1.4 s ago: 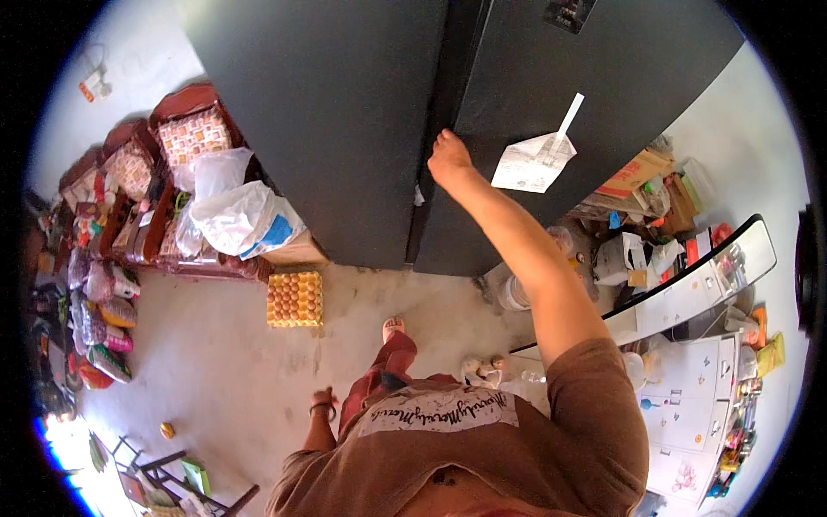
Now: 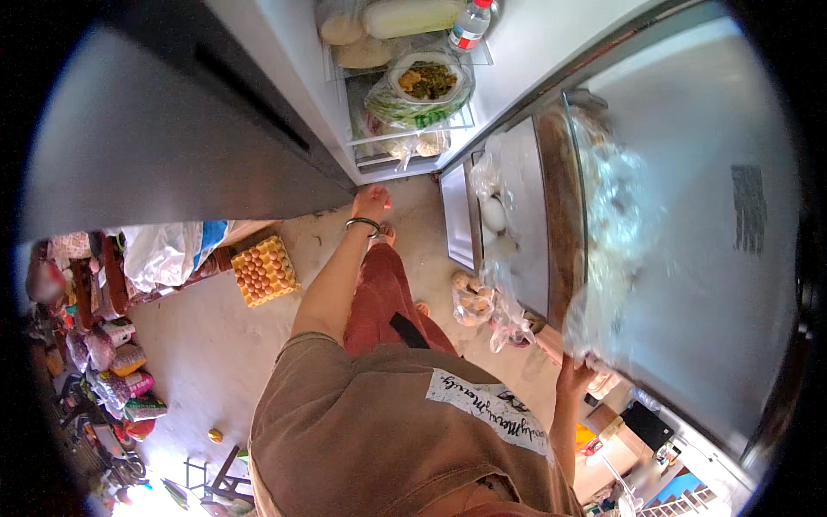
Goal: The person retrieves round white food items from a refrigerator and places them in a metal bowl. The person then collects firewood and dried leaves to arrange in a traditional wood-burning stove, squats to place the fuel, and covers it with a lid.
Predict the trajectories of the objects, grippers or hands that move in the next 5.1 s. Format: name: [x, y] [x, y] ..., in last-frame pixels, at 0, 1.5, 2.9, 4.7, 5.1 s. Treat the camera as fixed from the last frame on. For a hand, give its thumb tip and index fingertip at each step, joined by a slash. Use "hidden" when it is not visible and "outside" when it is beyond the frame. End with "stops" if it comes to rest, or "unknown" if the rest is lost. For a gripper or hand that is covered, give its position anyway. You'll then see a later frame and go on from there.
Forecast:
dark refrigerator door with inner shelves: [627, 246] [595, 39] stops
thin translucent plastic bags: [351, 39] [356, 32] [360, 22] [347, 45] [361, 48]
left hand: [387, 190]/[388, 194] [323, 29]/[327, 35] [380, 83]/[360, 62] [320, 50]/[325, 55] [342, 42]/[340, 46]
right hand: [566, 352]/[597, 344] [413, 136]/[419, 123] [369, 2]/outside [349, 19]/[357, 15] [360, 6]/[369, 1]

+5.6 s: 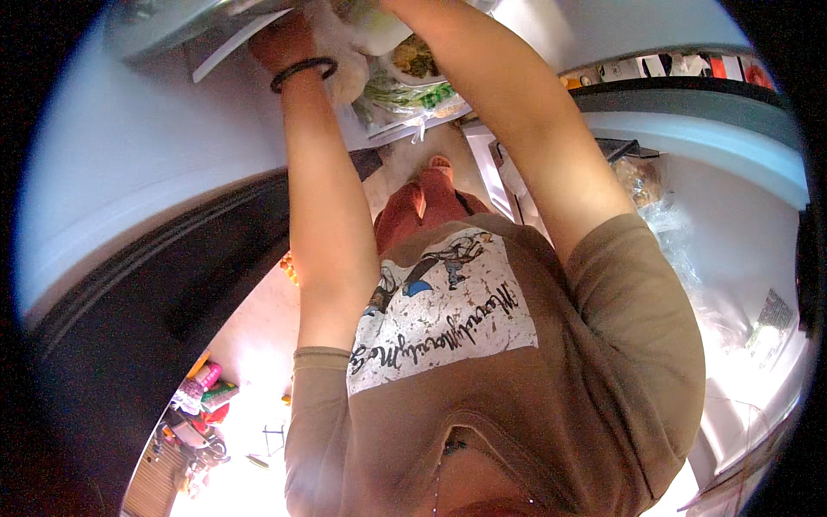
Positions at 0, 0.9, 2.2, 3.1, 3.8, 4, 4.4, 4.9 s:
dark refrigerator door with inner shelves: [698, 226] [698, 226] [565, 55] outside outside outside hidden hidden
thin translucent plastic bags: [339, 62] [320, 133] [303, 188] [402, 203] [587, 353] [615, 376] [644, 399] [661, 426]
left hand: [299, 21]/[288, 19] [303, 161]/[282, 152] [260, 188]/[274, 185] [378, 204]/[389, 210] [600, 343]/[599, 344] [632, 367]/[629, 368] [654, 388]/[650, 390] [669, 411]/[666, 411]
right hand: outside [320, 86]/[313, 68] [587, 138]/[608, 123] [442, 233]/[455, 212] [577, 369]/[579, 364] [604, 390]/[605, 386] [633, 415]/[634, 412] [659, 441]/[660, 439]

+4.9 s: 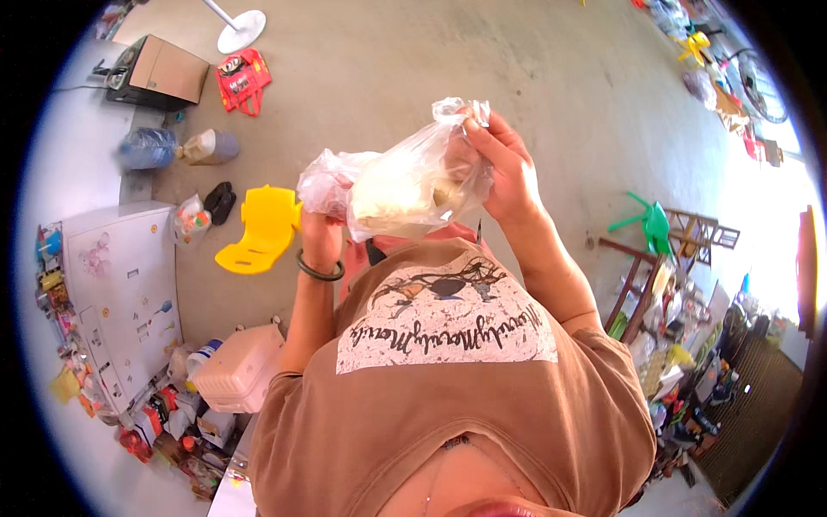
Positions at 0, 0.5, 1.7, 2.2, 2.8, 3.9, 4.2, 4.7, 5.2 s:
thin translucent plastic bags: [394, 181] outside hidden hidden hidden hidden hidden hidden hidden
white steamed bun half: [394, 200] outside hidden hidden hidden hidden hidden hidden hidden
left hand: [319, 194]/[336, 176] outside unknown
right hand: [469, 125]/[454, 119] outside unknown

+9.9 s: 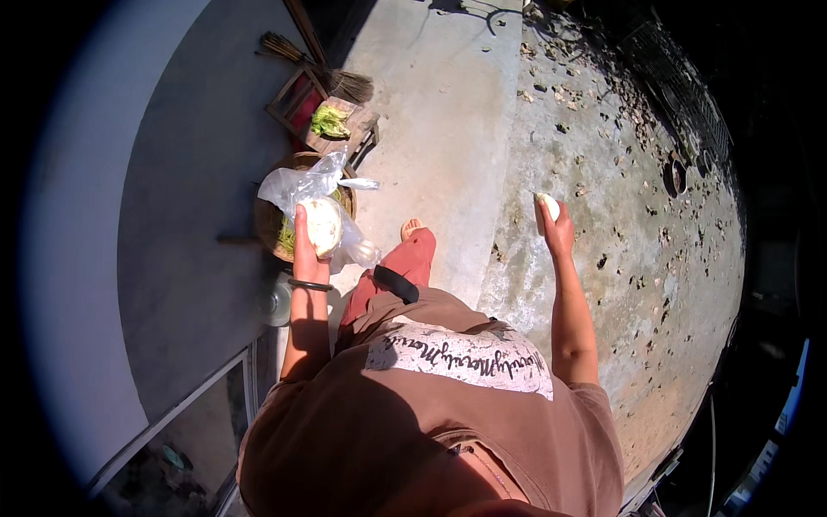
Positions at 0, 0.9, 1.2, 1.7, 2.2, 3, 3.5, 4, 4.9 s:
thin translucent plastic bags: [317, 200] outside outside outside outside hidden hidden hidden hidden
white steamed bun half: [548, 207] outside outside outside outside hidden outside hidden outside
white steamed bun half: [320, 225] outside outside outside outside hidden hidden hidden hidden
left hand: [296, 205]/[315, 196] outside outside outside outside unknown
right hand: [543, 205]/[554, 206] outside outside outside outside unknown

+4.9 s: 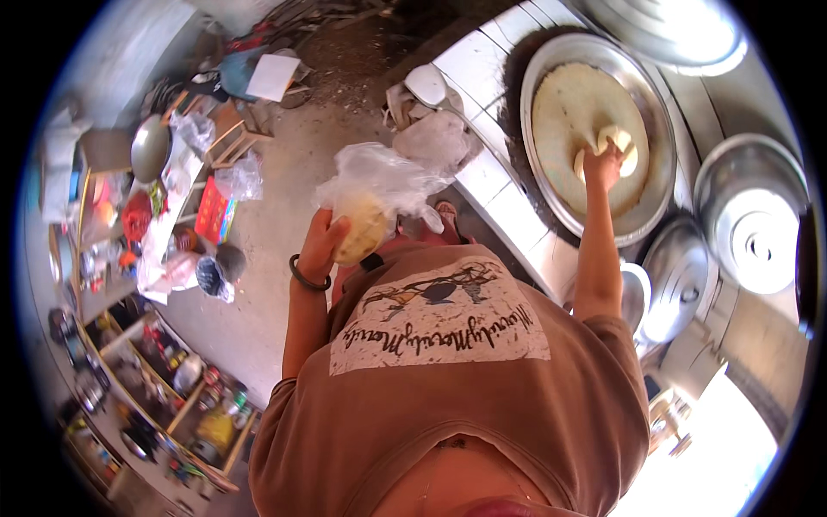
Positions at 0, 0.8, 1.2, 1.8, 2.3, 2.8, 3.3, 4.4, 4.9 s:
thin translucent plastic bags: [375, 191] [402, 207] [415, 208] [406, 211] [378, 193] [394, 180] [379, 187] [379, 221] [361, 219]
white steamed bun half: [359, 226] [418, 235] [422, 241] [422, 240] [394, 218] [421, 189] [420, 199] [586, 128] [579, 130]
left hand: [343, 218]/[358, 198] [410, 259]/[410, 216] [401, 254]/[403, 222] [399, 238]/[394, 218] [351, 206]/[349, 196] [376, 198]/[373, 176] [350, 207]/[359, 190] [339, 246]/[329, 213] [305, 211]/[312, 203]
right hand: [587, 144]/[610, 138] [442, 245]/[431, 203] [470, 182]/[461, 186] [438, 242]/[435, 226] [413, 223]/[399, 199] [426, 214]/[426, 179] [429, 206]/[433, 175] [582, 133]/[591, 114] [397, 186]/[383, 173]

